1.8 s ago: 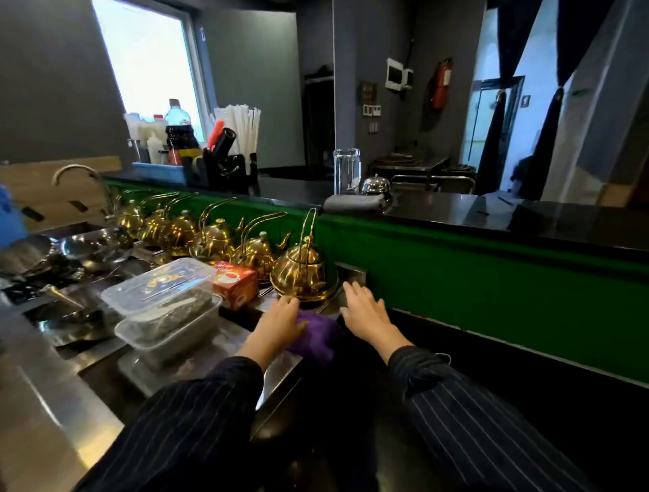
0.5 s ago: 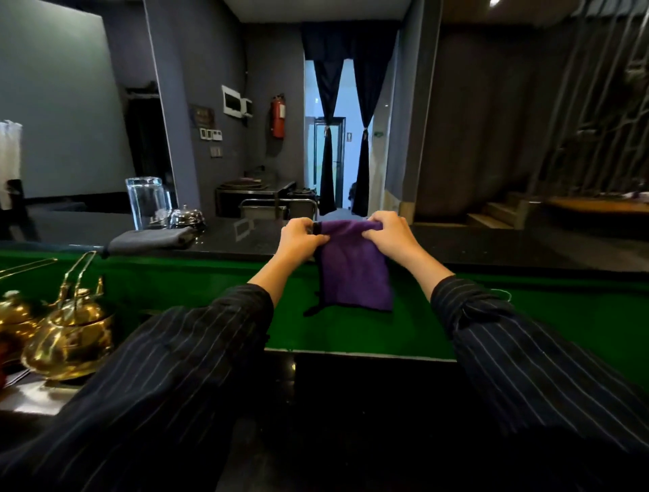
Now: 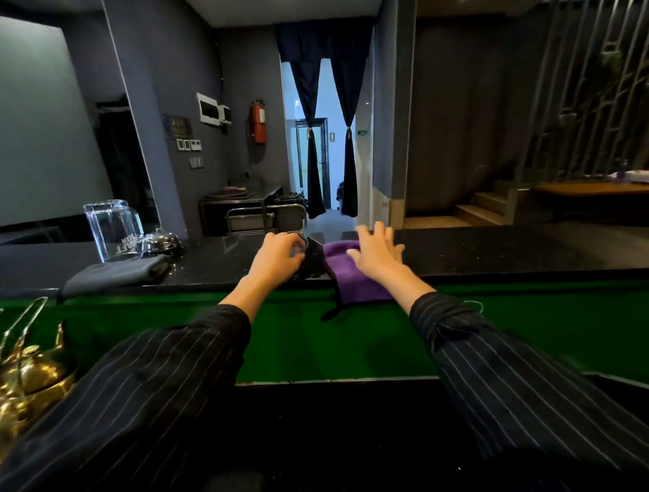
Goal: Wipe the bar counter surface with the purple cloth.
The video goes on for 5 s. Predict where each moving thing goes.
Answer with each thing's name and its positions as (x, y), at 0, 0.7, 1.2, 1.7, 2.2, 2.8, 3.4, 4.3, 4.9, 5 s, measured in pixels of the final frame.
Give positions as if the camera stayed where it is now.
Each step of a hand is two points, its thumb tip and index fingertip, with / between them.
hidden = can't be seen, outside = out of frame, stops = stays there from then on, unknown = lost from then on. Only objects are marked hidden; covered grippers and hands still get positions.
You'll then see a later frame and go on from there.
purple cloth: (354, 276) (337, 257) (343, 252) (342, 252) (320, 241) (319, 248) (318, 256) (266, 260) (286, 258) (257, 262)
left hand: (300, 258)/(302, 252) (280, 256)/(281, 250) (276, 256)/(280, 249) (269, 254)/(276, 252) (273, 253)/(277, 250) (258, 260)/(270, 254) (248, 266)/(254, 256) (243, 285)/(230, 269) (240, 291)/(222, 272) (229, 288)/(218, 277)
right hand: (350, 250)/(356, 235) (304, 250)/(308, 238) (312, 244)/(325, 235) (318, 245)/(325, 236) (297, 232)/(307, 228) (295, 242)/(299, 235) (291, 248)/(301, 239) (232, 257)/(242, 247) (250, 258)/(261, 244) (222, 260)/(224, 251)

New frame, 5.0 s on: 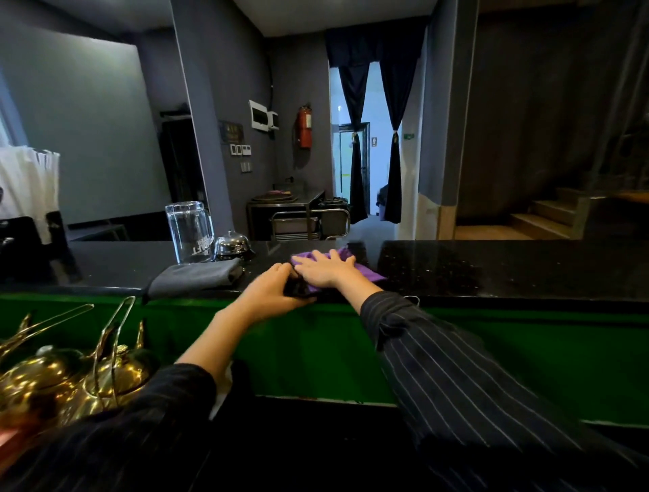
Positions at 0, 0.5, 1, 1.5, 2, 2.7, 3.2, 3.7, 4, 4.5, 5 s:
purple cloth: (333, 270) (338, 249) (409, 270) (481, 291) (551, 270) (515, 250) (428, 255) (501, 252) (371, 250) (384, 263) (326, 286)
left hand: (310, 298)/(296, 285) (286, 269)/(285, 268) (289, 281)/(287, 272) (411, 270)/(400, 265) (454, 270)/(441, 260) (429, 265)/(429, 260) (409, 265)/(416, 264) (309, 267)/(324, 268) (300, 270)/(322, 264) (274, 287)/(278, 282) (275, 294)/(267, 292)
right hand: (298, 266)/(297, 256) (310, 247)/(324, 238) (373, 261)/(373, 254) (446, 271)/(441, 261) (512, 258)/(512, 249) (495, 242)/(493, 237) (404, 254)/(399, 245) (462, 243)/(474, 239) (333, 248)/(343, 241) (348, 258)/(357, 248) (287, 275)/(282, 266)

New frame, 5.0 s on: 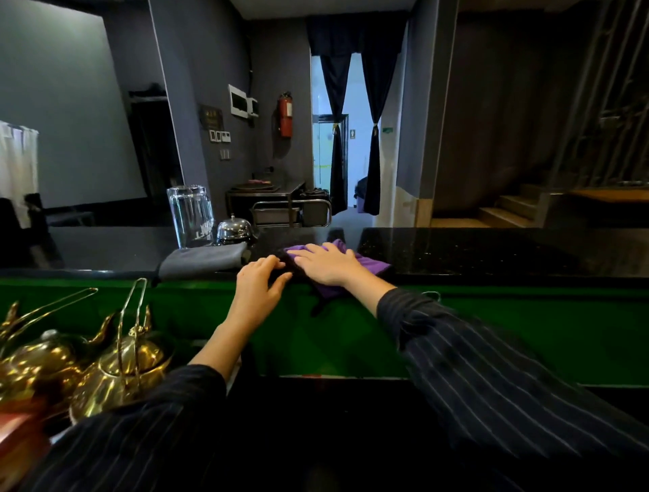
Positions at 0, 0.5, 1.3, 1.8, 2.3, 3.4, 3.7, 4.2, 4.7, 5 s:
purple cloth: (335, 270) (381, 274) (482, 250) (478, 243) (370, 235) (432, 274) (454, 306) (438, 337) (391, 374) (378, 384)
left hand: (290, 276)/(280, 275) (334, 269)/(326, 265) (399, 273)/(387, 256) (371, 264)/(365, 251) (370, 265)/(365, 248) (390, 276)/(362, 259) (425, 292)/(401, 269) (407, 315)/(385, 309) (335, 351)/(365, 346) (323, 354)/(343, 357)
right hand: (299, 259)/(291, 251) (347, 263)/(344, 253) (448, 248)/(453, 236) (446, 235)/(449, 229) (341, 239)/(353, 231) (390, 260)/(380, 251) (433, 297)/(411, 268) (429, 307)/(458, 304) (380, 371)/(375, 359) (380, 399)/(371, 388)

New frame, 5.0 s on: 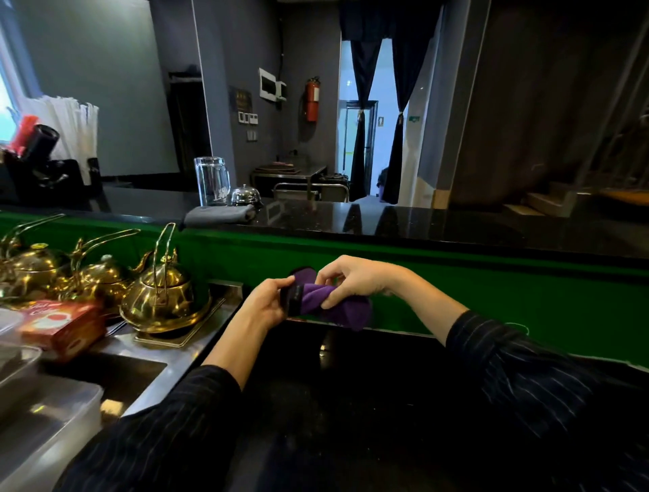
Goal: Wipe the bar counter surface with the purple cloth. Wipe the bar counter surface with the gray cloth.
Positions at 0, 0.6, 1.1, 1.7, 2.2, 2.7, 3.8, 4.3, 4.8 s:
purple cloth: (327, 300) (266, 308) (184, 358) (176, 366) (176, 366) (176, 366) hidden hidden hidden
gray cloth: (219, 215) (219, 215) (219, 215) (219, 215) (219, 215) (225, 216) (509, 238) (472, 231) (472, 225)
left hand: (294, 282)/(309, 287) (262, 288)/(268, 279) (170, 344)/(162, 344) (167, 336)/(165, 334) (213, 230)/(208, 197) (204, 224)/(219, 213) (481, 239)/(471, 240) (441, 223)/(438, 220) (442, 225)/(443, 222)
right hand: (322, 305)/(317, 298) (266, 302)/(276, 285) (212, 346)/(206, 336) (204, 335)/(198, 324) (223, 227)/(223, 195) (237, 222)/(232, 214) (513, 216)/(519, 211) (462, 218)/(469, 209) (456, 217)/(463, 214)

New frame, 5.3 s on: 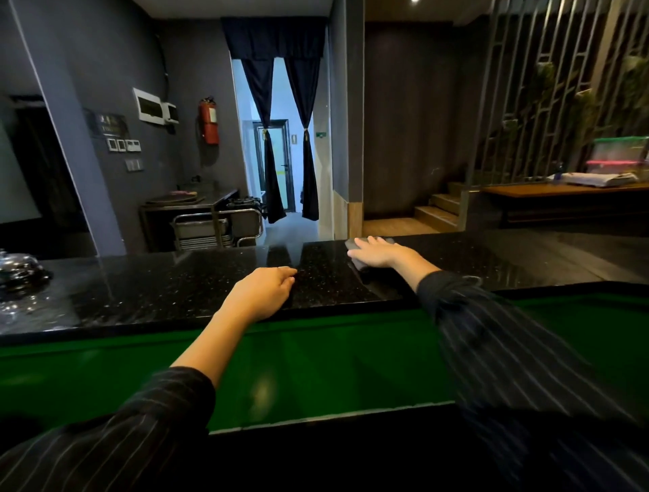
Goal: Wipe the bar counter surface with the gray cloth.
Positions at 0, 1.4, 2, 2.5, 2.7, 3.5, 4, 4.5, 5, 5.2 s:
gray cloth: (369, 255) (387, 254) (348, 276) (178, 282) (269, 263) (186, 278) (121, 285) (199, 275) (49, 328) (166, 295)
left hand: (291, 277)/(296, 268) (269, 278)/(281, 270) (175, 273)/(192, 273) (130, 287)/(148, 288) (90, 302)/(116, 290) (21, 328)/(39, 319) (12, 359)/(21, 316) outside outside outside
right hand: (350, 252)/(358, 239) (368, 248)/(375, 240) (327, 269)/(337, 255) (150, 281)/(171, 279) (248, 260)/(262, 254) (161, 275)/(173, 262) (76, 301)/(107, 274) (168, 273)/(193, 263) (16, 323)/(20, 308) (143, 296)/(156, 282)

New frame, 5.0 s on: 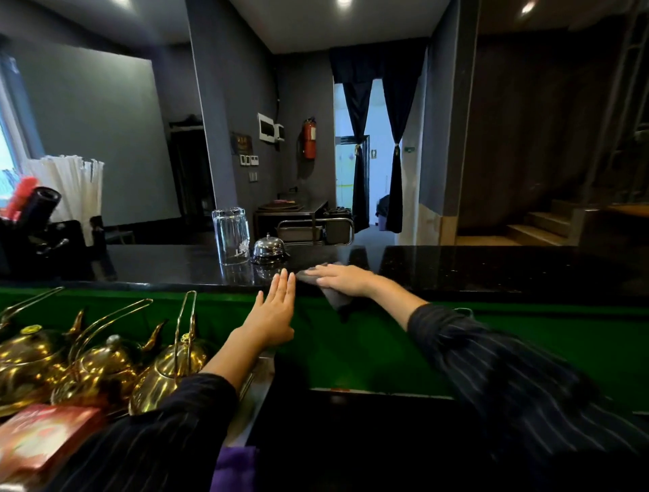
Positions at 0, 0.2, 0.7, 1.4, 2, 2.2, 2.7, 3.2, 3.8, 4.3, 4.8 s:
gray cloth: (333, 288) (402, 274) (327, 292) (477, 297) (525, 262) (445, 265) (591, 277) (546, 261) (531, 252) (461, 256) (438, 289)
left hand: (284, 326)/(291, 273) (282, 329)/(291, 276) (284, 327)/(291, 275) (402, 278)/(390, 274) (401, 278)/(396, 265) (402, 276)/(391, 265) (532, 274)/(515, 266) (538, 275)/(519, 262) (536, 275)/(518, 263) (536, 273)/(533, 284) (479, 277)/(441, 273)
right hand: (320, 282)/(309, 273) (391, 273)/(386, 265) (309, 282)/(308, 277) (463, 277)/(451, 269) (501, 265)/(514, 254) (429, 265)/(430, 255) (581, 265)/(565, 259) (525, 261)/(525, 250) (513, 249)/(520, 245) (461, 257)/(458, 259) (515, 270)/(506, 268)

